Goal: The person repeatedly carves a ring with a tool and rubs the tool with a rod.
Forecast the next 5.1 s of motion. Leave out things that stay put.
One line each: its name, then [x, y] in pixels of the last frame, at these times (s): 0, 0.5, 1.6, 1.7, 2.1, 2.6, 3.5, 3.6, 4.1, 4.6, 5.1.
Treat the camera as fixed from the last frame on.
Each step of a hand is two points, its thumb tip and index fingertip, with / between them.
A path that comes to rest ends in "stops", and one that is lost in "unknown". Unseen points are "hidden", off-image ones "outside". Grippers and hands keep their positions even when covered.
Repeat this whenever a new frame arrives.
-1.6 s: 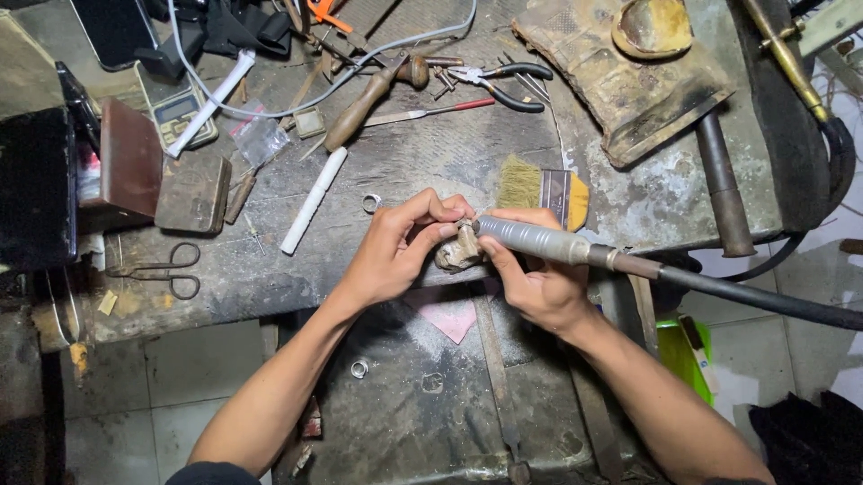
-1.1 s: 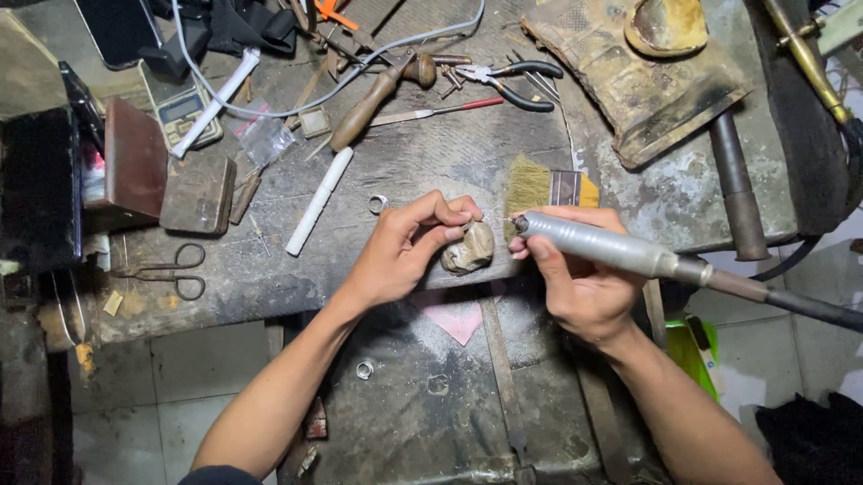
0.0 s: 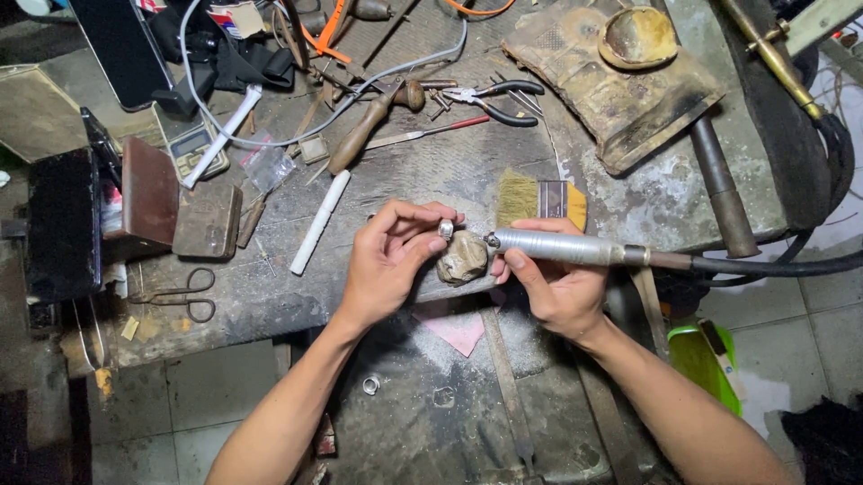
silver rotary tool handpiece: [556, 248] [557, 243] [525, 276] [525, 275] [559, 253] [559, 254] [530, 289] [532, 288] [565, 257] [563, 236] [543, 245]
silver ring: [445, 228] [425, 233] hidden hidden hidden [411, 241] [411, 241] [411, 241] [411, 241] [427, 239] [454, 227]
white rod: [320, 222] [320, 222] [320, 222] [320, 222] [320, 222] [320, 222] [430, 271] [429, 270] [340, 225] [307, 221] [307, 221]
left hand: [442, 239]/[436, 216] [416, 244]/[429, 222] [454, 276]/[452, 274] [452, 277]/[450, 275] [455, 288]/[444, 284] [393, 236]/[393, 222] [436, 279]/[427, 268] [437, 276]/[428, 265] [348, 227]/[337, 211] [421, 240]/[430, 223] [450, 238]/[455, 226]
right hand: [506, 251]/[513, 224] [506, 246]/[513, 222] [485, 287]/[489, 256] [485, 288]/[489, 257] [512, 264]/[514, 236] [513, 264]/[516, 237] [484, 296]/[491, 266] [485, 293]/[494, 264] [515, 256]/[523, 232] [533, 240]/[528, 221] [506, 245]/[509, 225]

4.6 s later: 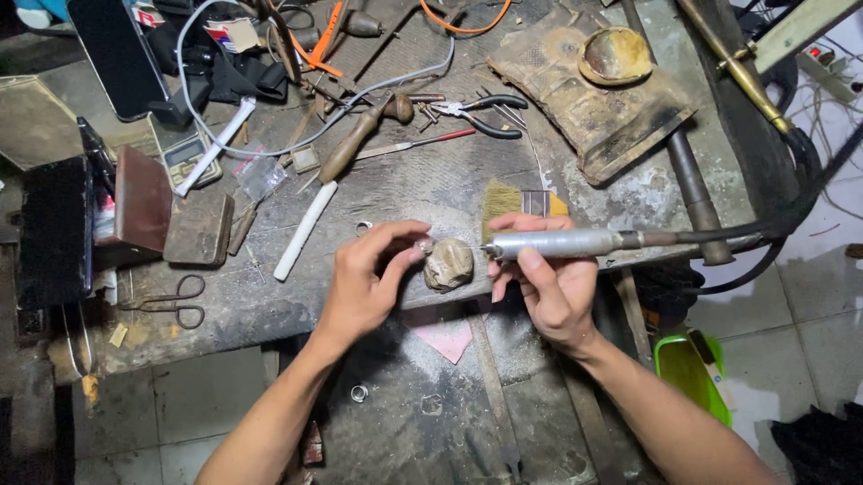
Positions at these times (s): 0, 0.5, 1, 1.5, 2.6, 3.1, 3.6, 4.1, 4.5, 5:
silver rotary tool handpiece: [556, 244] [536, 253] [528, 254] [529, 254] [527, 255] [524, 252] [518, 251] [515, 246] [511, 240] [514, 252]
silver ring: [423, 247] [449, 235] stops
left hand: [417, 248]/[427, 231] [446, 246]/[451, 234] [443, 245]/[446, 236] [442, 244]/[446, 242] [444, 246]/[444, 243] stops
right hand: [526, 247]/[521, 230] [500, 253]/[503, 233] [492, 252]/[502, 238] [493, 250]/[505, 237] [480, 250]/[490, 231] [479, 249]/[489, 228] [467, 249]/[475, 231] [460, 247]/[466, 231] [459, 244]/[462, 234] [464, 251]/[468, 230]

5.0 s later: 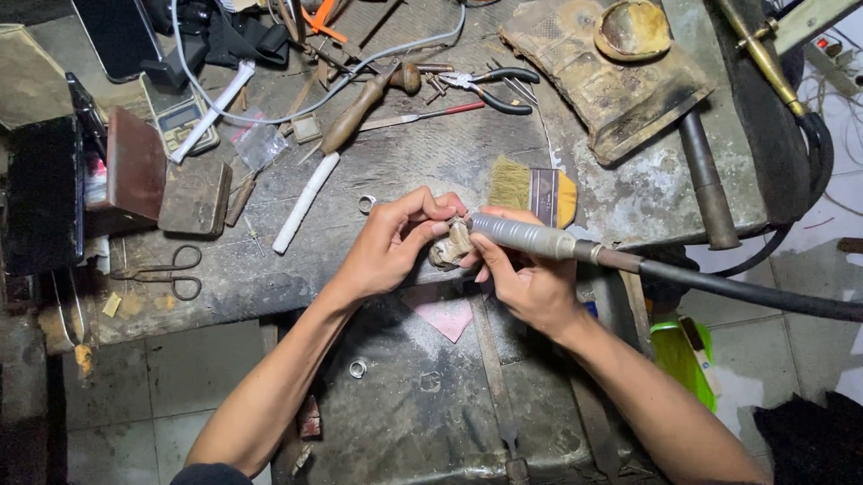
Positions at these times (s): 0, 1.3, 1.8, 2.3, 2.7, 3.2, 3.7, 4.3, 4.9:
silver rotary tool handpiece: [525, 237] [524, 240] [522, 242] [521, 245] [524, 243] [555, 238] [544, 244] stops
silver ring: [454, 221] [456, 221] [456, 222] [456, 221] [459, 223] [455, 218] [440, 207] [399, 223] [397, 227]
white rod: [306, 202] [306, 202] [306, 202] [306, 202] [306, 202] [306, 202] [306, 202] [306, 202] [317, 179]
left hand: [447, 225]/[445, 225] [448, 226]/[444, 228] [448, 225]/[446, 226] [448, 225]/[444, 226] [451, 226]/[447, 228] [447, 221]/[445, 222] [435, 214]/[438, 188] [404, 226]/[412, 212] [329, 197]/[324, 172]
right hand: [473, 235]/[478, 213] [458, 238]/[470, 223] [466, 238]/[476, 223] [467, 240]/[481, 218] [468, 237]/[475, 218] [491, 234]/[498, 210] [486, 244]/[491, 217] stops

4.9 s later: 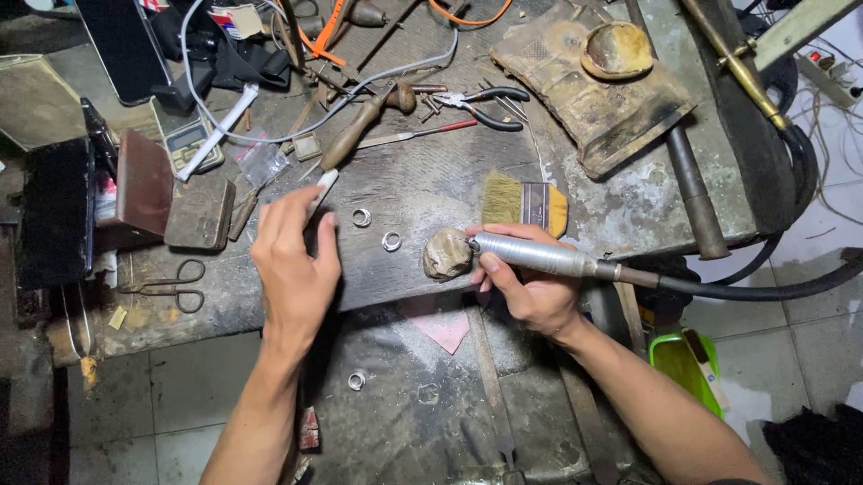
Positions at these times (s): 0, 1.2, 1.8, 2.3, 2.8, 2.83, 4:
silver rotary tool handpiece: [534, 256] [533, 271] [539, 233] [548, 235] [535, 245] stops
silver ring: [391, 241] [391, 241] [406, 238] [457, 230] stops
white rod: [316, 197] [358, 223] [313, 212] stops
left hand: [327, 214]/[323, 190] [356, 231]/[352, 210] [399, 245]/[414, 226] [451, 238]/[457, 225] [448, 232]/[455, 226] stops
right hand: [478, 254]/[481, 226] [483, 273]/[484, 243] [508, 239]/[496, 214] [514, 237]/[516, 219] [494, 239]/[511, 226] stops

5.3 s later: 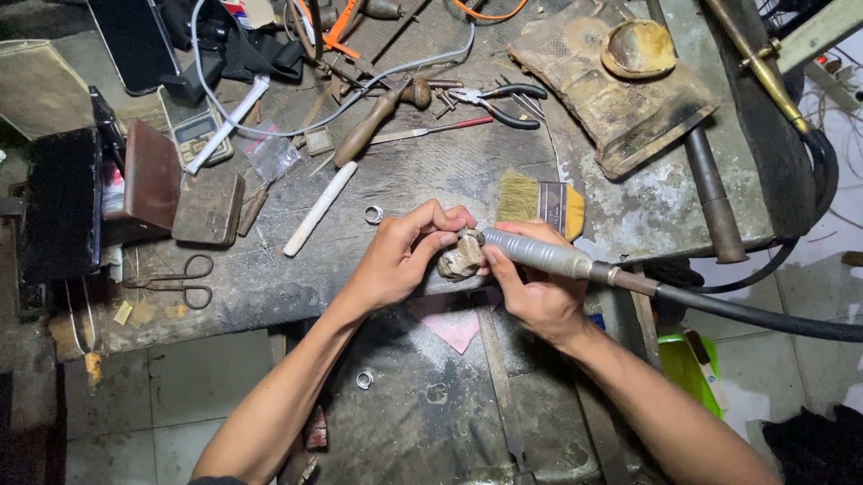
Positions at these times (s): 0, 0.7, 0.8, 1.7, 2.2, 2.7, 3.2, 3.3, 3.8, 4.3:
silver rotary tool handpiece: [537, 253] [533, 261] [532, 261] [528, 254] [527, 248] [527, 248] [530, 249] [529, 250] [550, 256] [554, 257]
silver ring: [465, 233] [465, 233] [464, 234] [464, 236] [463, 235] [461, 234] [465, 237] [462, 238] [458, 237] [422, 248]
left hand: [456, 234]/[453, 238] [457, 235]/[454, 236] [457, 235]/[454, 236] [455, 237]/[454, 238] [455, 238]/[455, 239] [453, 238]/[452, 239] [456, 238]/[453, 241] [455, 239]/[451, 241] [450, 241]/[452, 239] [420, 254]/[429, 240]
right hand: [484, 247]/[494, 230] [479, 247]/[494, 233] [480, 247]/[494, 234] [479, 246]/[489, 234] [475, 244]/[485, 232] [468, 249]/[479, 238] [475, 249]/[480, 227] [475, 249]/[480, 226] [493, 254]/[502, 229] [500, 259]/[502, 233]

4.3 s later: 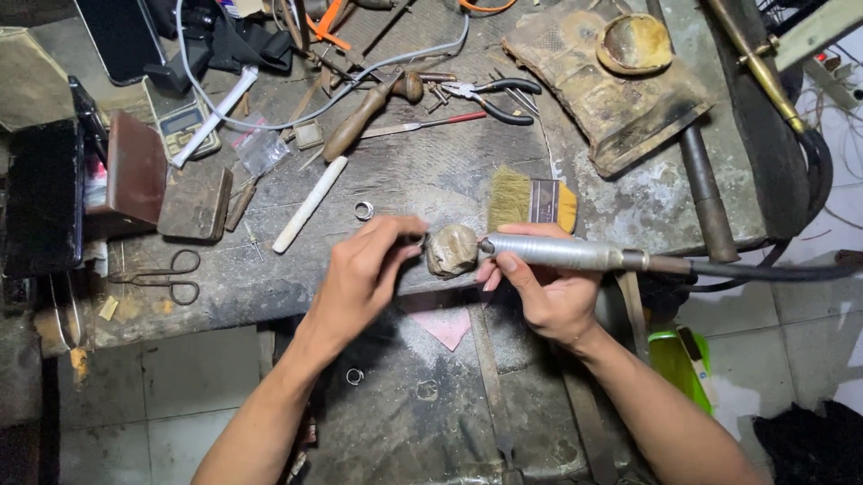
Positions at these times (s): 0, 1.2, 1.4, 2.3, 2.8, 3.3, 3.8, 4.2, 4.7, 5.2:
silver rotary tool handpiece: [553, 252] [536, 272] [533, 278] [556, 250] [559, 228] [548, 244] [545, 253] stops
silver ring: [419, 242] [404, 245] [401, 245] [401, 245] [455, 226] stops
white rod: [310, 203] [428, 258] [431, 268] [313, 208] stops
left hand: [417, 248]/[426, 234] [413, 264]/[420, 238] [426, 274]/[437, 253] [389, 253]/[395, 224] [456, 236]/[458, 209] [452, 234]/[459, 225] [453, 237]/[457, 229] [456, 238]/[459, 222] [447, 236]/[453, 223] [448, 236]/[456, 222]
right hand: [499, 254]/[500, 228] [487, 278]/[485, 245] [481, 286]/[484, 251] [513, 248]/[519, 226] [524, 235]/[544, 205] [507, 239]/[523, 223] [504, 243]/[524, 230] [506, 238]/[524, 222] [506, 241]/[526, 225] [500, 244]/[522, 231]

